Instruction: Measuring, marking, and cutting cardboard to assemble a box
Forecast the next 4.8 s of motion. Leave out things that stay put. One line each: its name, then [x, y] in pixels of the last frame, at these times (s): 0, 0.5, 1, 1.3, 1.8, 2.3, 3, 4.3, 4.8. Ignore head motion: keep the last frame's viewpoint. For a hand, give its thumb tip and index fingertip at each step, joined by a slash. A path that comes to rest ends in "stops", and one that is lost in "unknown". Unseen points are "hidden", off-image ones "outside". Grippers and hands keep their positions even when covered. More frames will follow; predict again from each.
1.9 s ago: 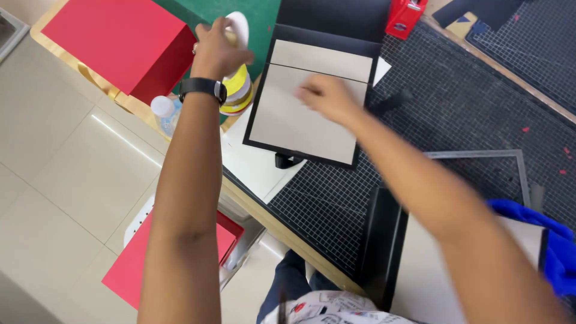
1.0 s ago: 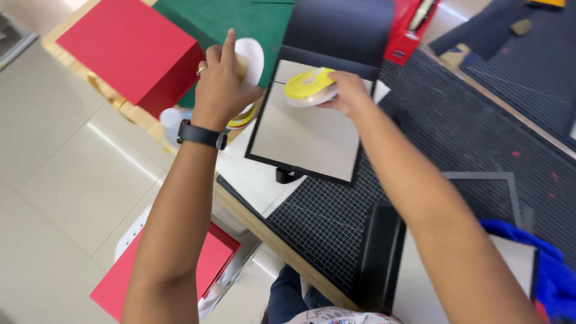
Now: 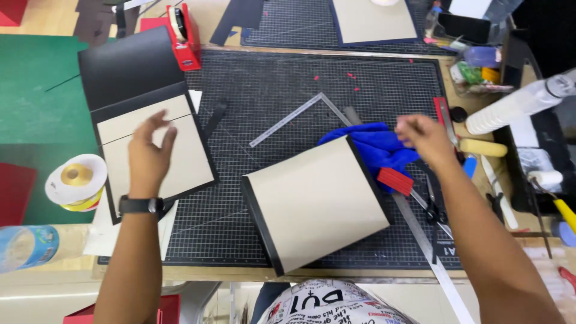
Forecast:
red plastic scraper: [395, 181] [399, 185] [418, 172] [404, 211] [374, 167] [405, 216] [411, 226] [368, 284] [391, 170]
left hand: [175, 130]/[166, 110] [350, 162]/[351, 152] [348, 175]/[344, 161] [347, 175]/[344, 162] [347, 174]/[342, 161] [347, 175]/[342, 163] [346, 175]/[342, 162] [304, 155]/[296, 122] [325, 180]/[327, 157]
right hand: [397, 126]/[397, 120] [407, 175]/[417, 176] [419, 173]/[423, 172] [414, 212]/[404, 199] [384, 173]/[378, 163] [413, 216]/[406, 209] [411, 224]/[403, 205] [352, 297]/[350, 302] [382, 162]/[379, 163]

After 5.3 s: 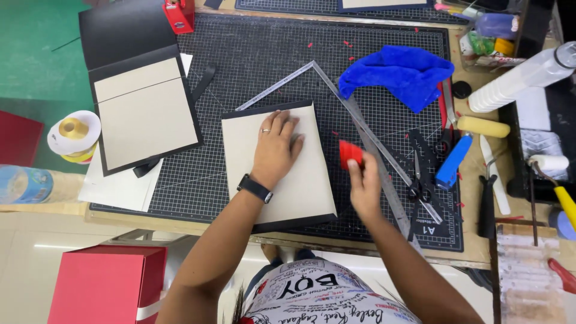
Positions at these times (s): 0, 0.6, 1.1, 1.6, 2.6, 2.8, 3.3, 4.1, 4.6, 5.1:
red plastic scraper: [351, 154] [317, 100] [326, 98] [345, 226] [373, 201] stops
long thin glue brush: [533, 207] [533, 207] [533, 207] [533, 207] [533, 207] [533, 207] outside outside outside [444, 114]
left hand: [302, 139]/[297, 120] [302, 139]/[298, 121] [304, 140]/[299, 120] [308, 141]/[302, 124] [337, 175]/[336, 139] [339, 175]/[340, 141] [347, 175]/[347, 141] [341, 176]/[341, 142] stops
right hand: [349, 161]/[349, 152] [322, 108]/[319, 97] [325, 106]/[326, 95] [354, 231]/[338, 224] [555, 228]/[560, 204] [520, 221]/[527, 201] outside outside/[573, 118] [572, 135]/[569, 144] [431, 107]/[415, 112]

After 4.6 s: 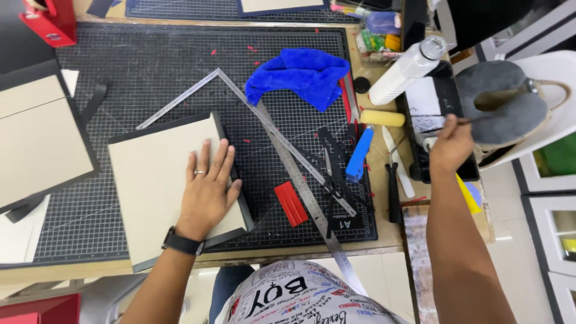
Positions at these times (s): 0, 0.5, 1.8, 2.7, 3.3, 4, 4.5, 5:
long thin glue brush: [455, 120] [316, 111] [245, 197] [271, 226] [260, 256] [293, 232] [298, 218] [290, 199]
left hand: [240, 184]/[234, 147] [242, 183]/[235, 152] [189, 181]/[203, 144] [210, 189]/[256, 152] [209, 187]/[254, 164] [212, 184]/[254, 173] stops
right hand: [452, 116]/[452, 125] [307, 104]/[298, 110] [231, 185]/[234, 190] [246, 206]/[249, 210] [241, 237]/[244, 236] [279, 223]/[275, 231] [279, 208]/[274, 220] [274, 194]/[270, 205]

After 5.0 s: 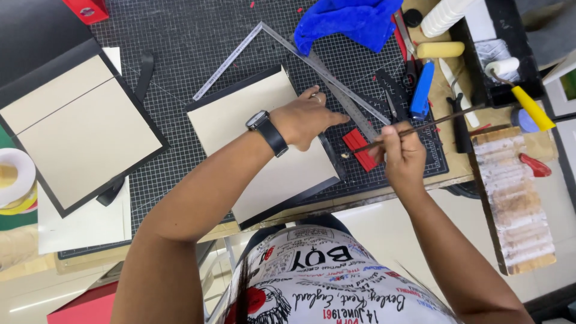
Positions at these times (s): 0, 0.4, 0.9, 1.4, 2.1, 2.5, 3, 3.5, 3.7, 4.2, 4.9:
long thin glue brush: [412, 131] [381, 145] [414, 150] [404, 127] [414, 137] [395, 137] [372, 112] [361, 123] [360, 123] [370, 91] [346, 101]
left hand: [299, 139]/[340, 123] [290, 134]/[331, 109] [288, 137]/[328, 108] [294, 139]/[336, 117] [293, 134]/[333, 111] [287, 128]/[327, 105] [281, 122]/[324, 99] [279, 120]/[317, 89] [280, 120]/[317, 91] [281, 118]/[313, 94] [278, 116]/[314, 77]
right hand: [386, 131]/[377, 145] [373, 136]/[363, 143] [386, 147]/[377, 159] [384, 125]/[374, 139] [379, 135]/[365, 140] [371, 140]/[363, 152] [348, 114]/[346, 126] [324, 124]/[327, 131] [328, 122]/[329, 131] [340, 95]/[338, 111] [313, 94]/[314, 99]

